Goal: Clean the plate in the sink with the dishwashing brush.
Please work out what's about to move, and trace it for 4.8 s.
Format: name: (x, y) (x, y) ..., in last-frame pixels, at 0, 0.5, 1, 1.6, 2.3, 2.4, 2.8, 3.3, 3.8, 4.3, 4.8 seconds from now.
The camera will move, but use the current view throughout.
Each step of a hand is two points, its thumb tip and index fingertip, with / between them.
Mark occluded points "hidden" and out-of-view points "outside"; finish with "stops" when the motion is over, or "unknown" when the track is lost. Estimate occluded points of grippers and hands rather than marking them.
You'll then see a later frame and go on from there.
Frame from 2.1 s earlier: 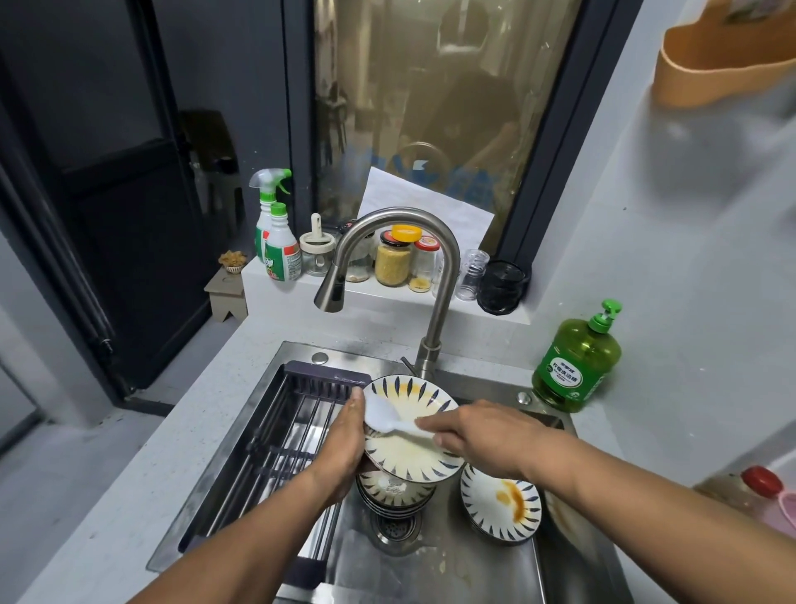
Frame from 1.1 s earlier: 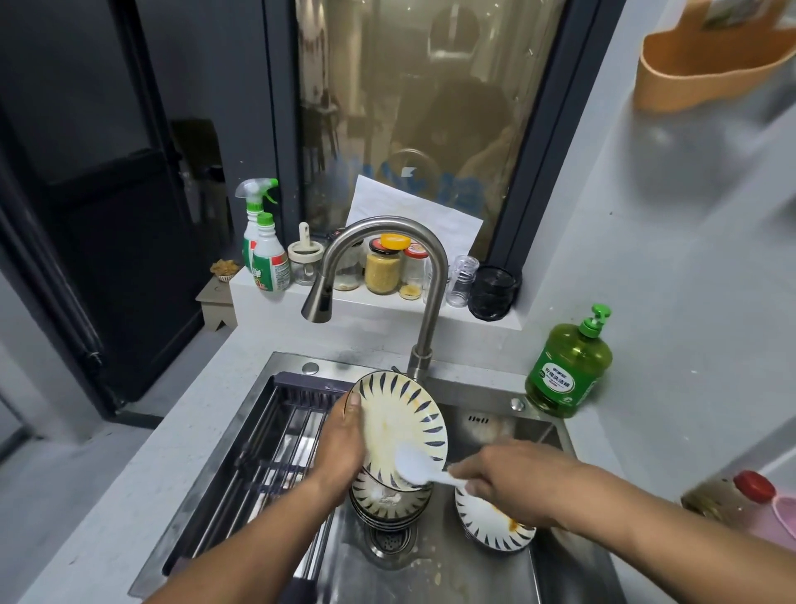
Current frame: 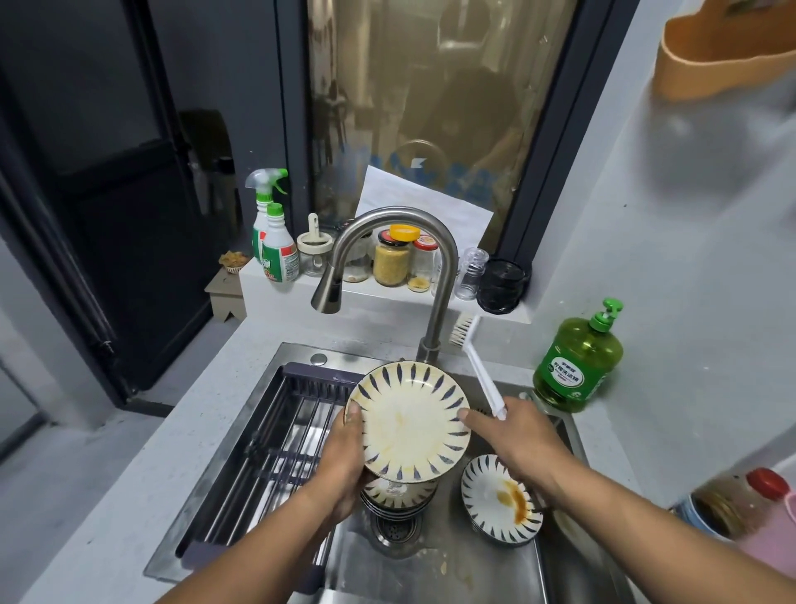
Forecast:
white dish brush with dark handle: (489, 389) (489, 399) (435, 397) (477, 407) (462, 441) (481, 427) (482, 403) (427, 414) (444, 420) (457, 443) (474, 381)
white plate with blue-striped rim: (408, 422) (427, 428) (388, 443) (386, 414) (383, 417) (381, 416) (411, 454) (409, 460) (407, 443) (392, 436) (398, 416)
left hand: (355, 404)/(372, 406) (419, 497)/(423, 420) (398, 444)/(387, 409) (380, 411)/(383, 409) (380, 411)/(383, 416) (379, 410)/(382, 417) (405, 464)/(400, 440) (414, 468)/(406, 431) (395, 425)/(401, 422) (387, 431)/(388, 420) (389, 430)/(399, 414)
right hand: (461, 407)/(484, 423) (475, 436)/(472, 435) (445, 396)/(441, 398) (488, 410)/(495, 415) (477, 449)/(461, 417) (494, 435)/(479, 403) (490, 402)/(497, 407) (437, 407)/(443, 401) (455, 422)/(448, 399) (464, 442)/(468, 435) (440, 406)/(455, 399)

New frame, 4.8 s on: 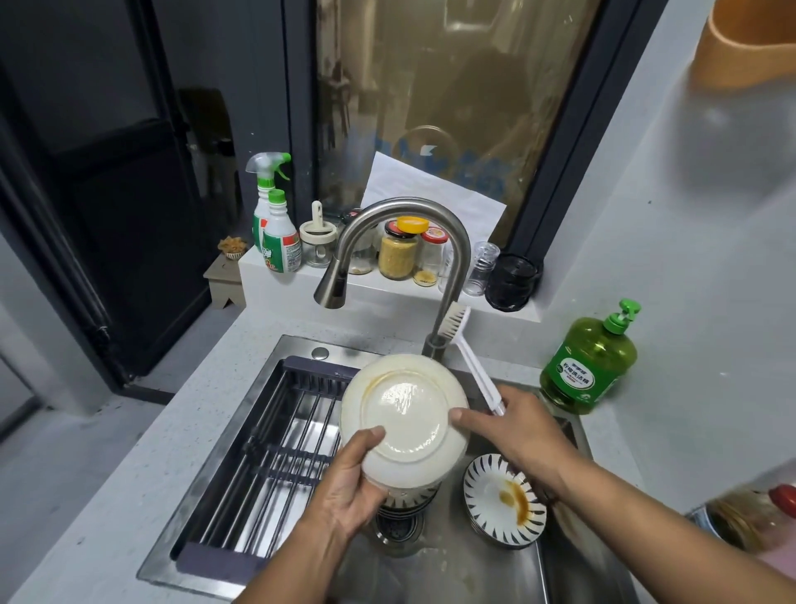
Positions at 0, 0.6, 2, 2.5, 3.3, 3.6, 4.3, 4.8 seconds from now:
white dish brush with dark handle: (488, 387) (448, 379) (498, 456) (532, 456) (506, 464) (510, 470) (525, 494) (542, 494)
white plate with blue-striped rim: (405, 421) (430, 445) (403, 437) (417, 452) (425, 456) (441, 443) (401, 459) (406, 470)
left hand: (396, 437)/(405, 417) (421, 453)/(423, 414) (400, 428)/(399, 439) (420, 464)/(410, 449) (431, 461)/(423, 435) (432, 472)/(447, 449) (396, 497)/(434, 467) (451, 498)/(447, 484)
right hand: (451, 413)/(466, 404) (447, 418)/(429, 368) (517, 475)/(494, 434) (554, 470)/(529, 433) (516, 466)/(507, 463) (518, 476)/(514, 477) (531, 501)/(530, 508) (546, 506)/(542, 510)

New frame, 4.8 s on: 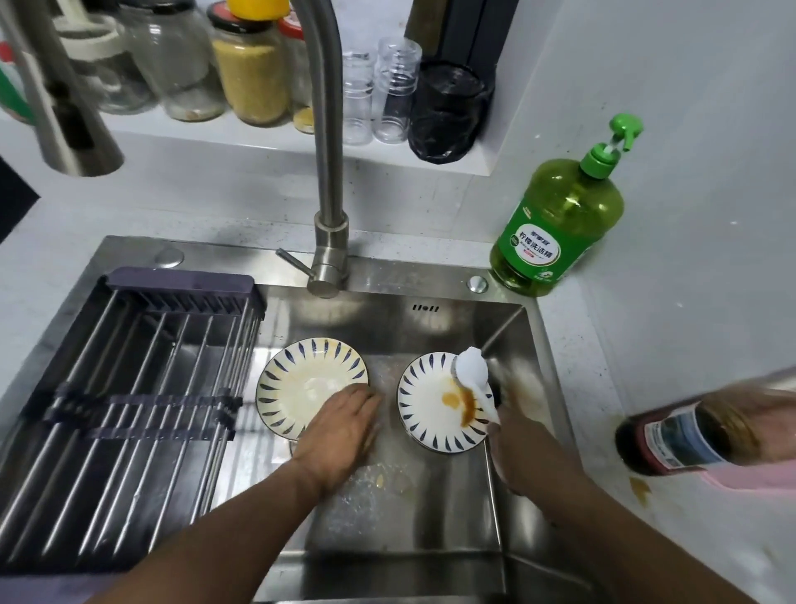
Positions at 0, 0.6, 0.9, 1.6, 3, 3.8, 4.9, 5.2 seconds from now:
white dish brush with dark handle: (488, 406) (491, 415) (500, 416) (359, 436) (295, 429) (340, 386) (331, 516) (433, 417)
white plate with blue-striped rim: (443, 401) (447, 400) (450, 396) (352, 386) (339, 389) (357, 430) (330, 367) (337, 397)
left hand: (378, 422)/(376, 402) (410, 405)/(400, 403) (415, 396)/(414, 391) (262, 336)/(307, 344) (154, 365)/(265, 347) (222, 382)/(283, 360) (206, 385)/(272, 381) (211, 373)/(262, 362)
right hand: (492, 422)/(488, 423) (505, 446)/(502, 442) (512, 437)/(510, 436) (378, 450)/(348, 401) (329, 458)/(300, 387) (440, 394)/(332, 340) (349, 527)/(331, 476) (498, 449)/(448, 423)

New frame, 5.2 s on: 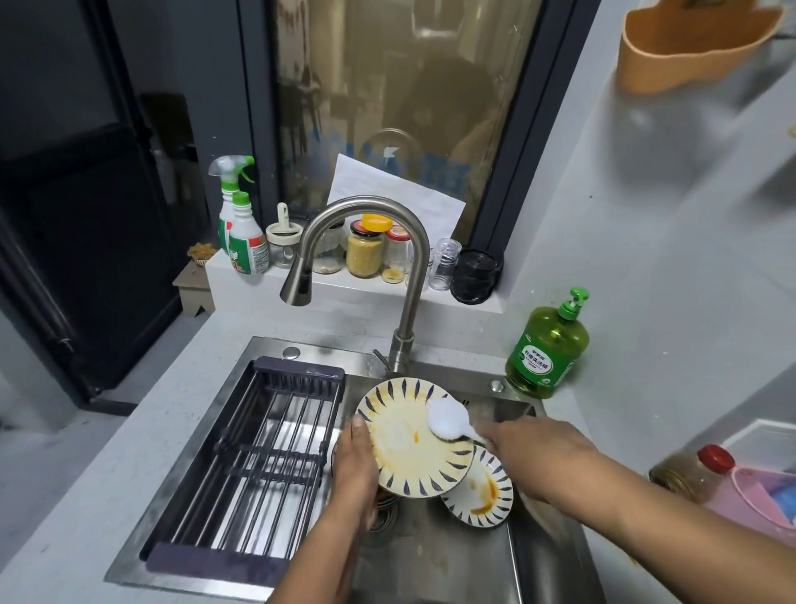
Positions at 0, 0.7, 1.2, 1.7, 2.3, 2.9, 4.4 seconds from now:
white dish brush with dark handle: (476, 436) (474, 422) (479, 404) (481, 394) (461, 401) (469, 449) (465, 369)
white plate with blue-striped rim: (414, 437) (408, 431) (416, 430) (426, 428) (405, 443) (372, 419) (424, 431)
left hand: (355, 410)/(373, 411) (352, 402)/(369, 408) (382, 409)/(374, 409) (412, 460)/(434, 432) (403, 447)/(393, 419) (366, 415)/(369, 415) (408, 429)/(396, 395)
right hand: (510, 449)/(483, 443) (482, 430)/(465, 414) (468, 440)/(468, 437) (475, 422)/(473, 437) (471, 403)/(459, 388) (483, 455)/(465, 430) (447, 423)/(446, 379)

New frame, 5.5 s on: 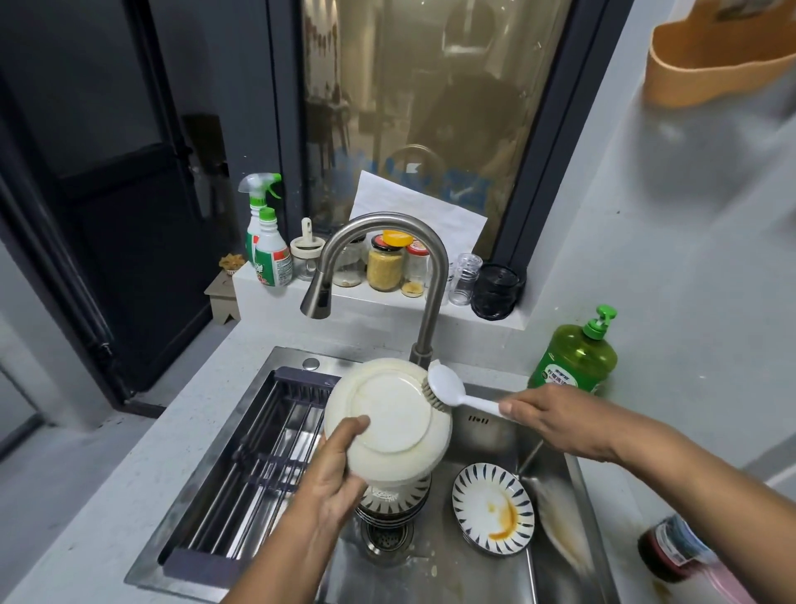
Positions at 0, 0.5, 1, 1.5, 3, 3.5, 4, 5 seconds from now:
white dish brush with dark handle: (486, 406) (481, 443) (466, 440) (465, 445) (514, 496) (523, 504) (532, 511) (507, 472)
white plate with blue-striped rim: (388, 422) (382, 426) (413, 436) (418, 443) (388, 473) (373, 470) stops
white plate with blue-striped rim: (493, 507) (493, 507) (493, 507) (493, 507) (493, 507) (493, 507) (490, 508) (479, 488)
left hand: (376, 425)/(379, 416) (377, 431)/(379, 422) (399, 424)/(406, 423) (412, 442)/(408, 426) (389, 504)/(426, 473) (471, 504)/(470, 491) (457, 510)/(441, 501) (440, 435)/(456, 450)
right hand: (497, 404)/(509, 420) (495, 450)/(480, 428) (479, 441)/(466, 422) (474, 442)/(475, 456) (518, 500)/(518, 516) unknown

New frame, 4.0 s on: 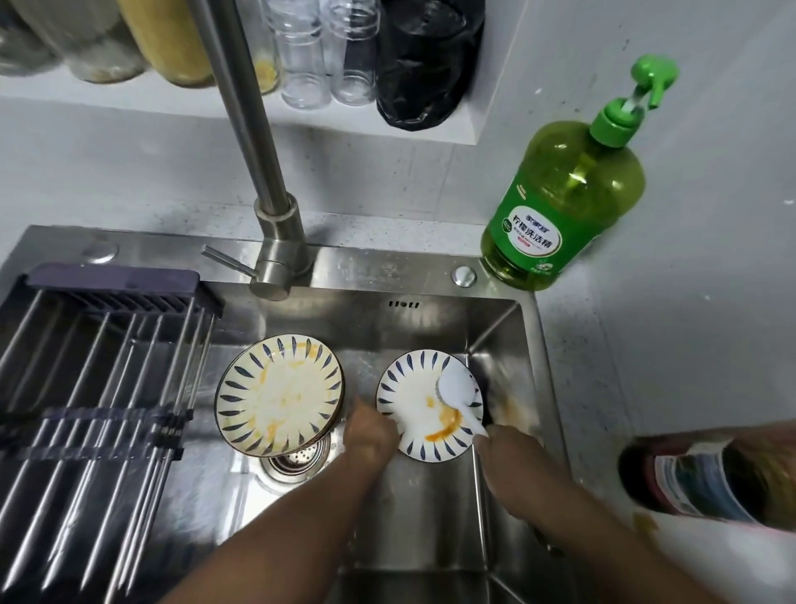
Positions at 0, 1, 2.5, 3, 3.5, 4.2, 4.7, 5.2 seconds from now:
white dish brush with dark handle: (476, 426) (420, 437) outside (261, 522) outside (350, 425) (348, 386) outside
white plate with blue-striped rim: (428, 405) (382, 444) (286, 456) (317, 522) (232, 445) (246, 454) (237, 453) (215, 467)
left hand: (381, 419)/(364, 406) (301, 377)/(342, 388) (98, 423)/(204, 408) (120, 449)/(244, 438) (63, 420)/(148, 408) (116, 450)/(209, 461) (228, 601)/(260, 512) (173, 537)/(194, 414)
right hand: (488, 437)/(484, 443) (449, 465)/(430, 426) outside (356, 547)/(262, 458) outside (295, 496)/(307, 492) (288, 444)/(287, 469) outside/(97, 491)

